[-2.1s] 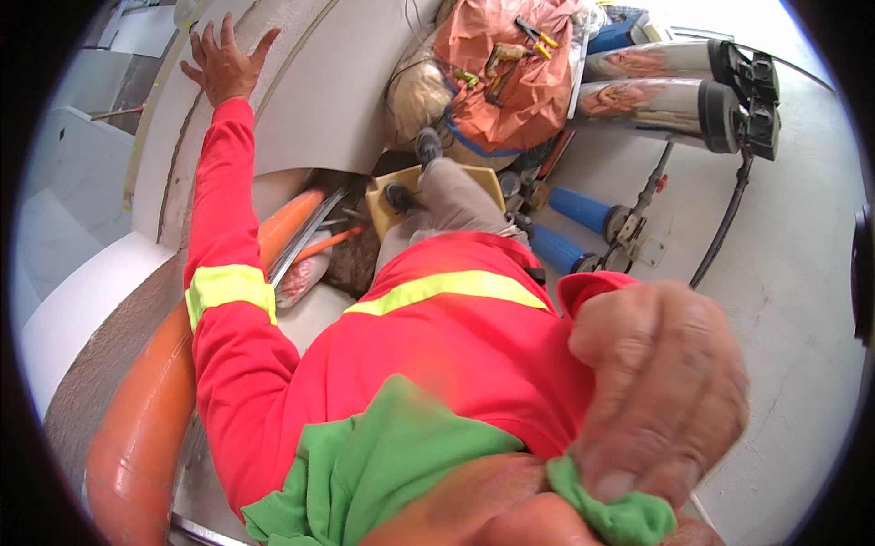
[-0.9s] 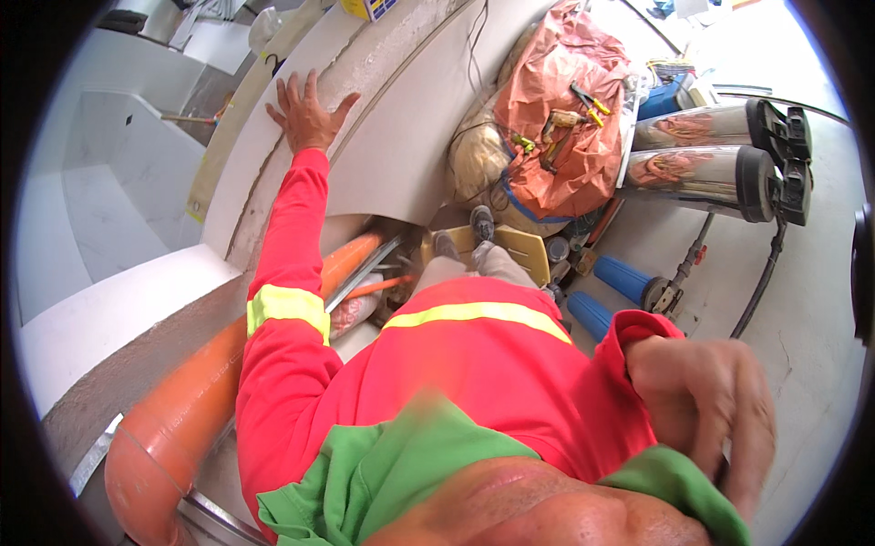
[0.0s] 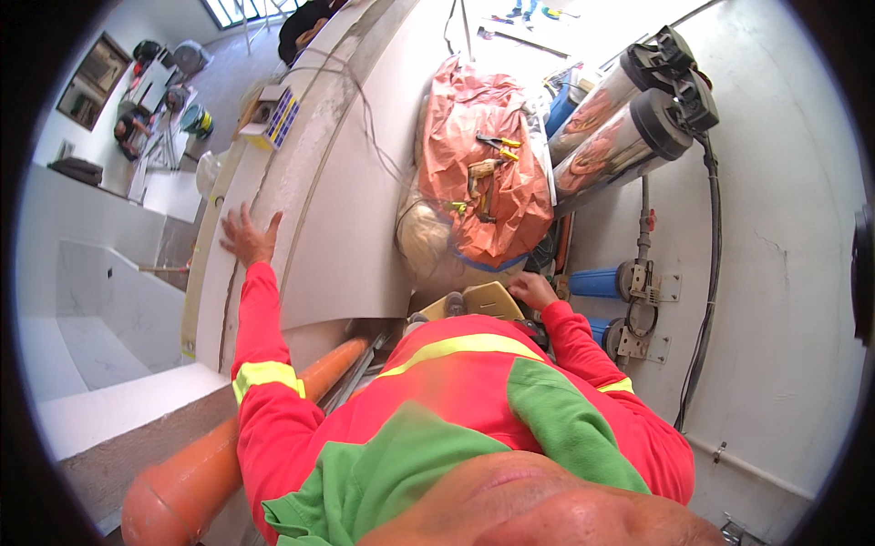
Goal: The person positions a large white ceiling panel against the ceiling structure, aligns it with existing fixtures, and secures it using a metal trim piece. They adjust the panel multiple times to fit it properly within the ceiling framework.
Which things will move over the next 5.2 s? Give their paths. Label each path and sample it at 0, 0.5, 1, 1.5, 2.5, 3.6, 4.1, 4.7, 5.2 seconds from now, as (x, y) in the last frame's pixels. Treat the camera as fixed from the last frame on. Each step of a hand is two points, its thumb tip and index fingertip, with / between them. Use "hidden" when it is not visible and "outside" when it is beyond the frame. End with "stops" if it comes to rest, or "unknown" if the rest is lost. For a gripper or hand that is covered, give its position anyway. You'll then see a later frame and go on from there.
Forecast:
right hand: (511, 292)/(513, 284) (544, 306)/(544, 305) (539, 273)/(539, 272) (546, 299)/(547, 299) (543, 296)/(544, 294) stops

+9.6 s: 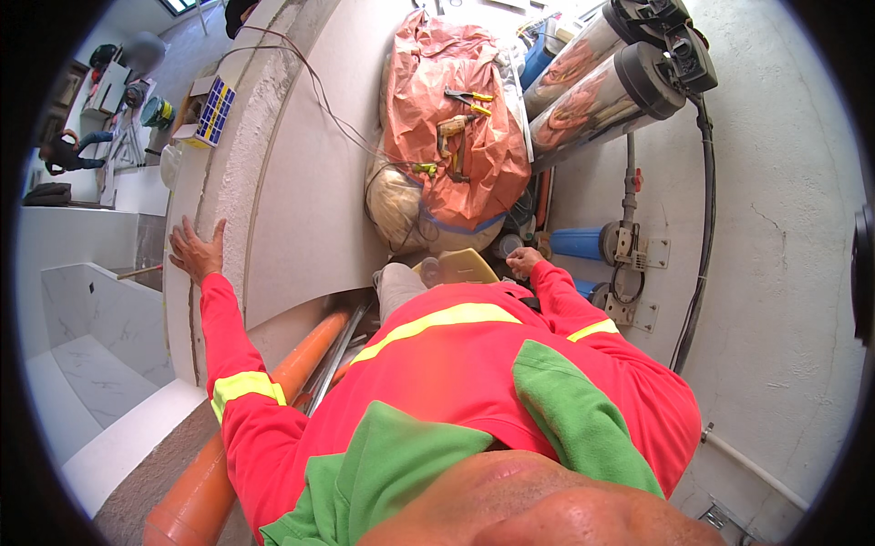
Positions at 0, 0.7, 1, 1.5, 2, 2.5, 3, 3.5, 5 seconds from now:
right hand: (506, 261)/(507, 259) (506, 261)/(507, 261) (478, 246)/(477, 244) (438, 447)/(396, 466) (503, 477)/(449, 498) (497, 486)/(458, 492) (428, 251)/(431, 252) (482, 268)/(484, 264) (484, 265)/(487, 264)

